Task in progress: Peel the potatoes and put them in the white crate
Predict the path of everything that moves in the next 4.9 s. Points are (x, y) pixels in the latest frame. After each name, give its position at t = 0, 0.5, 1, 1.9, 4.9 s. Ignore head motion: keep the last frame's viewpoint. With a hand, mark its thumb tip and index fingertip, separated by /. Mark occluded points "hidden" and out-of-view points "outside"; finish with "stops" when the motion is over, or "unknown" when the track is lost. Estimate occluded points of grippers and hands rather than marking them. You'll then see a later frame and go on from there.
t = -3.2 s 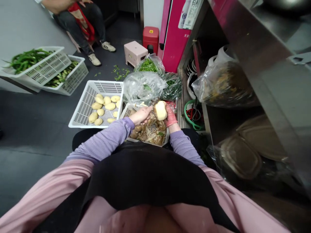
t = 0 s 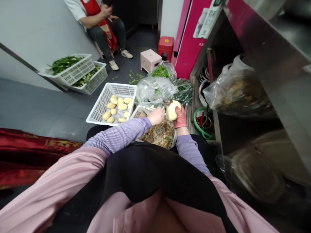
large potato: (173, 110) (178, 109) (182, 109) (188, 108) hidden
metal vegetable peeler: (165, 107) (169, 128) (164, 132) (166, 134) (172, 116)
left hand: (166, 114)/(166, 118) (168, 128)/(167, 131) (164, 128)/(162, 130) (167, 130)/(165, 131) (163, 121)/(163, 120)

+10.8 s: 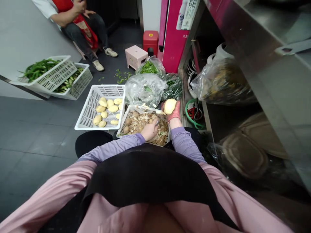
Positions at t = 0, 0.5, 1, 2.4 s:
large potato: (170, 106) (163, 107) (166, 107) (169, 106)
metal vegetable peeler: (159, 121) (157, 98) (161, 102) (162, 121)
left hand: (157, 125)/(157, 117) (154, 104)/(158, 99) (157, 111)/(158, 102) (158, 123)/(159, 115)
right hand: (179, 99)/(170, 101) (168, 100)/(163, 101) (171, 99)/(165, 100) (175, 101)/(167, 99)

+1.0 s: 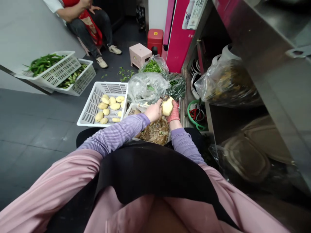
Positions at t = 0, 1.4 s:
metal vegetable peeler: (163, 102) (164, 120)
left hand: (158, 110)/(159, 101) (159, 122)/(161, 114)

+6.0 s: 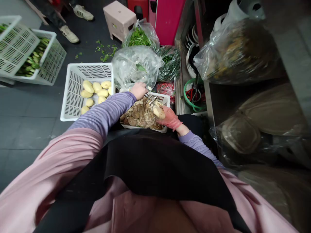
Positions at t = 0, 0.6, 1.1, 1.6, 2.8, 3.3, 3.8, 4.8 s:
medium potato: (159, 112) (157, 114) (163, 106) (162, 108) hidden (165, 92) (163, 96) (165, 94)
metal vegetable peeler: (150, 98) (149, 96) (154, 100) (156, 101) (156, 114) (155, 98) (155, 109) (156, 97)
left hand: (149, 95)/(149, 97) (148, 91)/(147, 92) (149, 93)/(149, 95) (147, 96)/(147, 97) (154, 116)/(154, 112) (155, 106)/(155, 102) (155, 115)/(155, 112) (155, 105)/(154, 102)
right hand: (156, 119)/(156, 110) (153, 118)/(156, 104) (156, 113)/(159, 104) (159, 119)/(160, 104) unknown

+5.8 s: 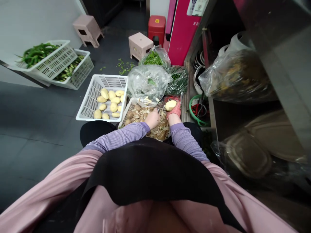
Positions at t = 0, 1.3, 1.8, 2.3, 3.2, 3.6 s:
metal vegetable peeler: (160, 107) (163, 120) (162, 110) (160, 116) (165, 100) (164, 105)
left hand: (159, 116)/(159, 113) (158, 122)/(160, 119) (159, 117)/(160, 109) (153, 124)/(157, 116) (160, 108)/(162, 100) (158, 117)/(161, 108)

